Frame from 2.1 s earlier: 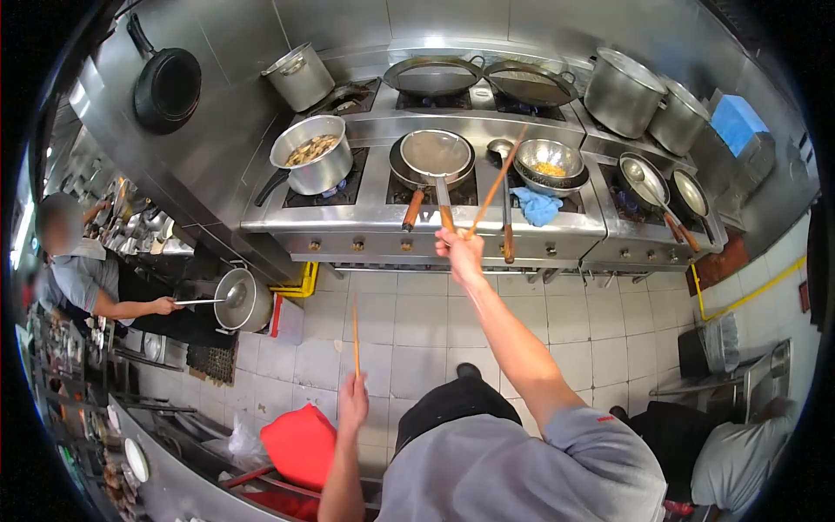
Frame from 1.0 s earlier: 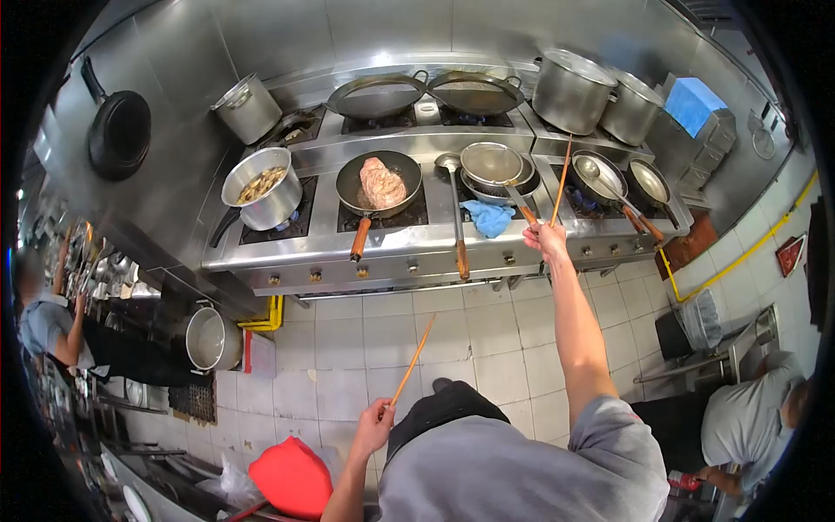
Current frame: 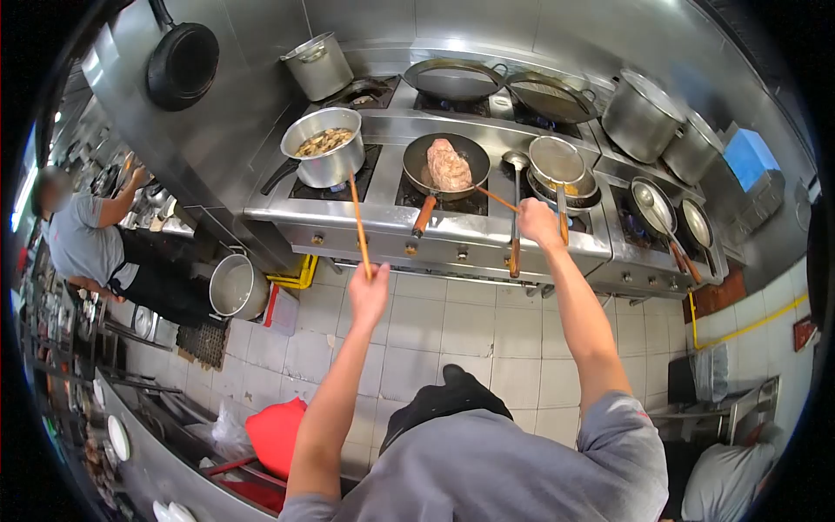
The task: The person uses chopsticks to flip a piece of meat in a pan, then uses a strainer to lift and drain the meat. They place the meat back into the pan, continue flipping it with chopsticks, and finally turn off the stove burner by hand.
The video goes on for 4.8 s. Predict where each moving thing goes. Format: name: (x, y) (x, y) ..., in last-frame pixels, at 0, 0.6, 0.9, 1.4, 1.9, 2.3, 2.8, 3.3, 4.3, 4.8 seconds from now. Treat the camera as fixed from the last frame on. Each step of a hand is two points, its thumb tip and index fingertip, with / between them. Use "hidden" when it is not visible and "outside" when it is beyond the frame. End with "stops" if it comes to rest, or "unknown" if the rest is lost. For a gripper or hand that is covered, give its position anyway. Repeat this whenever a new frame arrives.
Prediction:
wooden chopstick: (360, 227) (386, 190) (387, 190) (391, 189) (396, 193) (391, 197) (388, 191) (390, 191) (392, 192) (400, 190)
wooden chopstick: (498, 200) (464, 190) (451, 182) (477, 186) (465, 184) (428, 161) (454, 177) (456, 178) (439, 181) (452, 175)
left hand: (386, 264)/(377, 272) (422, 221)/(412, 222) (426, 222)/(418, 223) (424, 223)/(417, 225) (426, 223)/(420, 225) (422, 226)/(415, 228) (422, 223)/(413, 227) (424, 223)/(416, 227) (415, 223)/(409, 228) (422, 223)/(418, 230)
right hand: (522, 212)/(523, 211) (483, 196)/(483, 194) (471, 207)/(467, 218) (494, 192)/(498, 192) (483, 199)/(481, 205) (452, 165)/(455, 167) (471, 179)/(473, 181) (480, 184)/(482, 187) (457, 195)/(458, 197) (480, 180)/(480, 182)

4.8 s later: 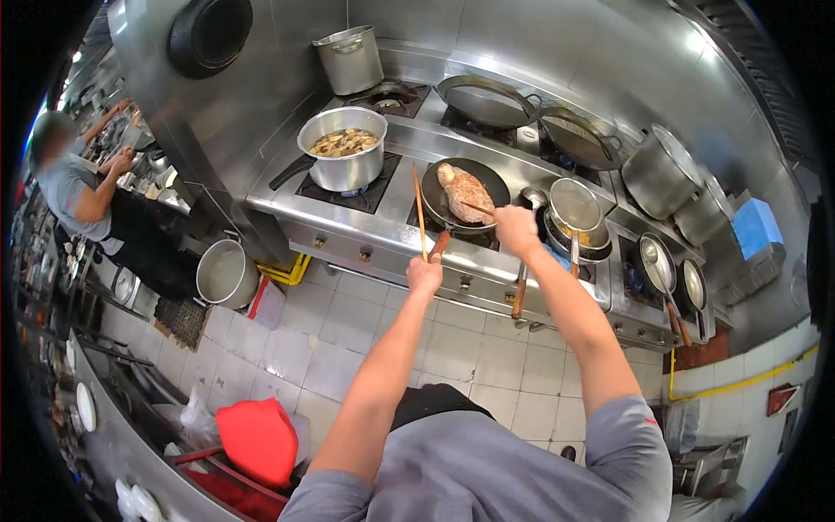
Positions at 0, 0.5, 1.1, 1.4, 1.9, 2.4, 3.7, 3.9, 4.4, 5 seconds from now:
wooden chopstick: (420, 214) (414, 218) (423, 213) (425, 205) (416, 205) (436, 208) (402, 221) (370, 244) (308, 385) (292, 424)
wooden chopstick: (478, 209) (511, 226) (508, 224) (477, 230) (471, 223) (481, 221) (494, 251) (487, 247) (473, 253) (474, 258)
mesh strainer with wooden handle: (575, 205) (575, 205) (575, 205) (575, 205) (575, 205) (575, 205) (482, 186) (482, 184) (474, 185) (474, 190)
left hand: (437, 253)/(431, 258) (433, 251)/(426, 256) (431, 250)/(425, 256) (433, 249)/(425, 252) (426, 245)/(421, 252) (445, 245)/(438, 251) (434, 253)/(430, 260) (395, 278)/(392, 283) (323, 412)/(324, 414) (305, 448)/(306, 452)
right hand: (505, 220)/(504, 221) (536, 232)/(535, 233) (525, 254)/(524, 253) (497, 236)/(493, 231) (493, 244)/(490, 236) (499, 245)/(498, 238) (466, 271)/(467, 280) (460, 265)/(459, 273) (450, 274)/(444, 284) (449, 280)/(440, 283)

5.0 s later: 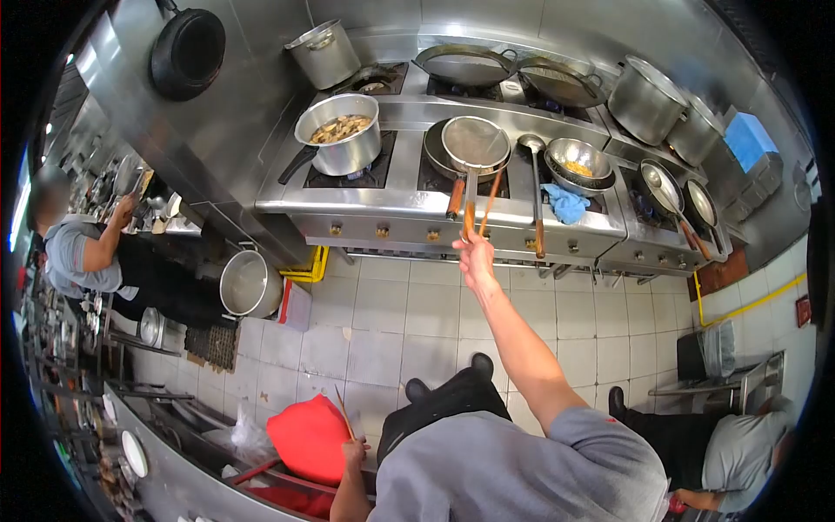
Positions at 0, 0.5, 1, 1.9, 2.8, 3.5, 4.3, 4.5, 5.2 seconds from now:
wooden chopstick: (344, 414) (357, 418) (364, 426) (379, 426) stops
wooden chopstick: (491, 201) (463, 196) (472, 198) (454, 182) (448, 188) (455, 194) (468, 192) stops
left hand: (362, 435)/(364, 438) (375, 437)/(375, 440) (386, 447)/(385, 449) (398, 447)/(399, 450) stops
right hand: (472, 226)/(463, 232) (444, 223)/(439, 228) (449, 225)/(449, 230) (437, 218)/(436, 227) (428, 215)/(426, 220) (437, 212)/(431, 222) (424, 217)/(443, 223) (423, 217)/(442, 221) (433, 216)/(444, 226)

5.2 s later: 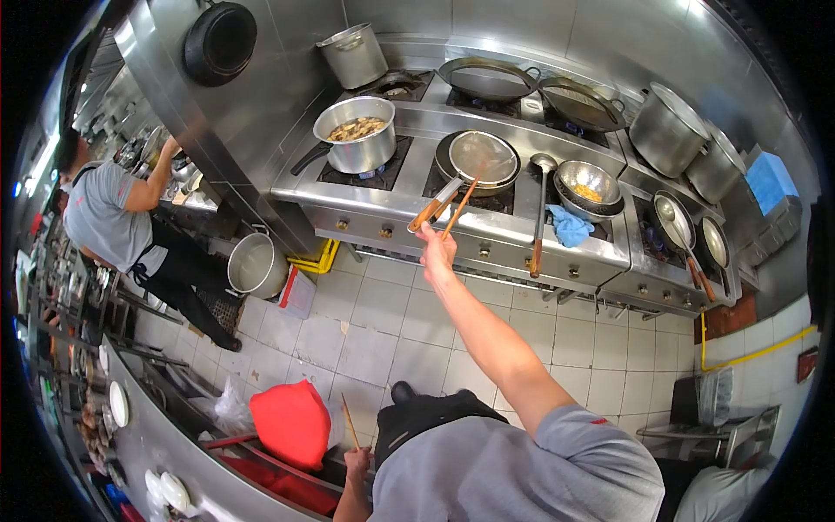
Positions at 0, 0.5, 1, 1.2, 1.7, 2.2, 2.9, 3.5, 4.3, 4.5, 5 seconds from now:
wooden chopstick: (351, 423) (362, 416) (409, 398) (391, 400) (298, 439) (280, 456) stops
wooden chopstick: (463, 202) (493, 359) (508, 389) (494, 383) (472, 417) (481, 398) (508, 396) (501, 400) (497, 409) (481, 349) (441, 267)
left hand: (368, 444)/(369, 447) (365, 439)/(373, 448) (403, 429)/(399, 436) (388, 431)/(384, 435) (297, 466)/(294, 471) (282, 483)/(280, 486) stops
right hand: (424, 221)/(434, 231) (496, 384)/(494, 390) (522, 405)/(523, 411) (508, 402)/(510, 404) (488, 433)/(488, 436) (498, 413)/(499, 417) (522, 413)/(523, 415) (517, 413)/(516, 414) (510, 420)/(512, 422) (498, 368)/(500, 372) (454, 286)/(455, 286)

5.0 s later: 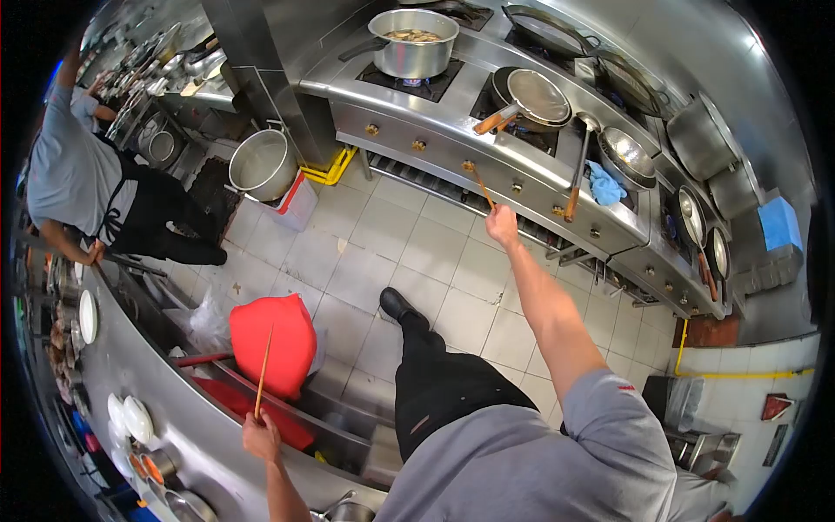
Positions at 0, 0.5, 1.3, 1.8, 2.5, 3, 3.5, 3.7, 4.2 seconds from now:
wooden chopstick: (483, 187) (477, 181) (474, 177) (474, 215) (479, 190) (509, 320) (497, 349) (497, 332) (497, 341)
right hand: (493, 209)/(493, 209) (484, 198)/(488, 199) (477, 191)/(483, 192) (484, 232)/(489, 236) (471, 231)/(465, 254) (515, 336)/(517, 344) (506, 365)/(508, 367) (511, 352)/(511, 353) (509, 357)/(510, 359)

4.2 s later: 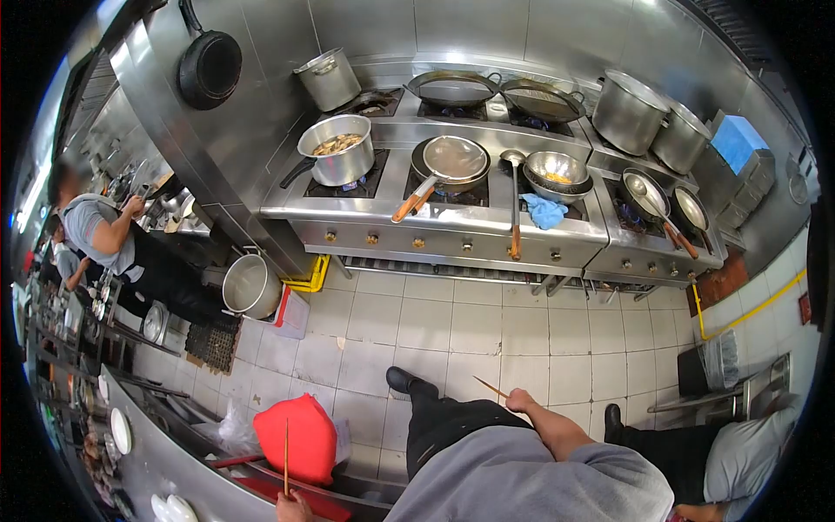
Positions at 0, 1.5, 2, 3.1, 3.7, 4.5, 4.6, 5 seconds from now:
wooden chopstick: (492, 388) (491, 370) (502, 389) stops

